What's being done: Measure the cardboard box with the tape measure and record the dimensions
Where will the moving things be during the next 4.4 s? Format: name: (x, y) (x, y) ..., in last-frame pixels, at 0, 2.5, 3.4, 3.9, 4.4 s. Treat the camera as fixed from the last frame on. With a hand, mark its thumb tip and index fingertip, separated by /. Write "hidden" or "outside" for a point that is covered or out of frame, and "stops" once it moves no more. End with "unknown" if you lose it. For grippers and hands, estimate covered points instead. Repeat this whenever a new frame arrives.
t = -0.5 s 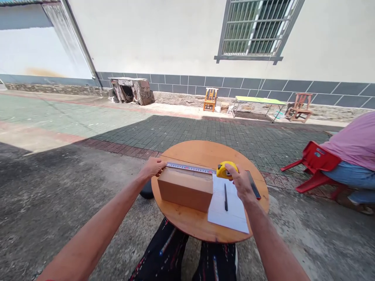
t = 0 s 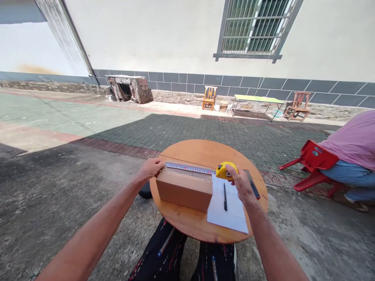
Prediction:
yellow tape measure: (227, 170) (195, 240) (203, 235) (208, 232) (197, 182)
brown cardboard box: (185, 187) (185, 187) (186, 187) (190, 170) (192, 165)
left hand: (168, 163)/(164, 168) (207, 171)/(205, 169) (190, 186)/(195, 175) (189, 155)/(193, 154) (185, 158)/(187, 157)
right hand: (227, 165)/(226, 171) (190, 248)/(189, 215) unknown

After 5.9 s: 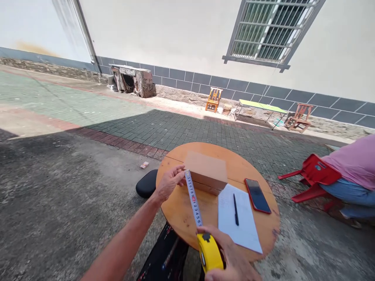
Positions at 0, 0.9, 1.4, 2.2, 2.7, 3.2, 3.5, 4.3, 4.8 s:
yellow tape measure: (210, 252) (206, 180) (197, 161) stops
brown cardboard box: (206, 172) (206, 172) (206, 172) (206, 172) (206, 172) (188, 173) (189, 169) stops
black pen: (236, 209) (236, 209) (236, 209) (262, 232) outside outside outside (275, 252) (284, 265)
left hand: (187, 171)/(186, 168) (179, 233)/(184, 231) unknown
right hand: outside/(200, 232) (204, 192)/(203, 172) (215, 170)/(213, 165) (262, 227)/(253, 221) outside outside outside/(288, 269) (268, 252)/(265, 238) (276, 255)/(266, 243)

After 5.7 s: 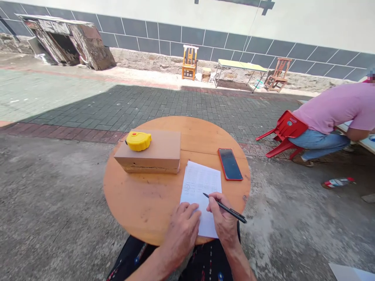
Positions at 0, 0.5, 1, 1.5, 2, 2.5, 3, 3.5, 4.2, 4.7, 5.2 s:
black pen: (225, 208) (223, 202) (219, 200) (217, 200) stops
right hand: (212, 197)/(209, 199) (210, 194)/(207, 197) (207, 192)/(204, 194) (205, 192)/(202, 195) stops

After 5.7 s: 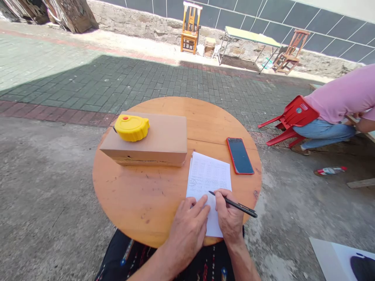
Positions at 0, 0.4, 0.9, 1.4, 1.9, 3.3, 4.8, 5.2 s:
right hand: (218, 192)/(213, 196) (217, 192)/(212, 195) (216, 192)/(211, 195) (217, 192)/(211, 196) (220, 192)/(214, 195) (221, 192)/(216, 195) (222, 192)/(218, 196) (227, 189)/(227, 182)

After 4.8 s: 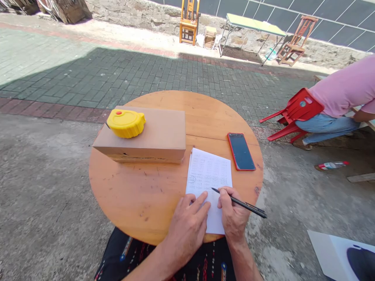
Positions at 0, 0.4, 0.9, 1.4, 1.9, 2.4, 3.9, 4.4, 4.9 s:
yellow tape measure: (126, 123) (126, 123) (126, 123) (126, 123) (126, 123) (126, 123) (132, 121) (97, 217) outside
black pen: (239, 202) (237, 201) (271, 235) (248, 224) (233, 185) stops
white paper sheets: (209, 189) (208, 190) (212, 193) (213, 194) (213, 182) stops
left hand: (203, 214)/(211, 207) (204, 214)/(211, 208) (204, 215)/(211, 210) (202, 233)/(209, 218) (210, 219)/(213, 202) (213, 218)/(213, 200) (140, 131)/(133, 112) (56, 225)/(112, 183) outside/(143, 258)
right hand: (223, 190)/(218, 193) (228, 187)/(228, 179) (256, 216)/(251, 202) (247, 219)/(238, 204) (236, 183)/(224, 174) (259, 200)/(251, 191) unknown

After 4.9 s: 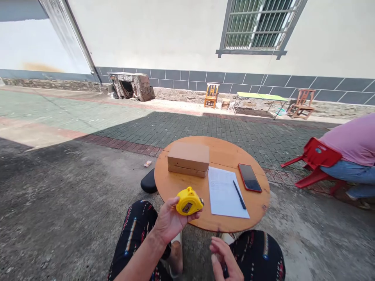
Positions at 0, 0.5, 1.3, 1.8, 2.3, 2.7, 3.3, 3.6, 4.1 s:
yellow tape measure: (189, 202) (203, 230) (208, 237) (206, 236) (210, 239) (209, 240) (201, 246) (201, 245) (201, 219)
left hand: (180, 197)/(193, 194) (203, 244)/(203, 211) (205, 246)/(205, 226) (203, 248)/(205, 226) (202, 246)/(203, 223) (203, 236)/(205, 227) (197, 241)/(204, 233) (196, 240)/(201, 231) (182, 214)/(187, 214)

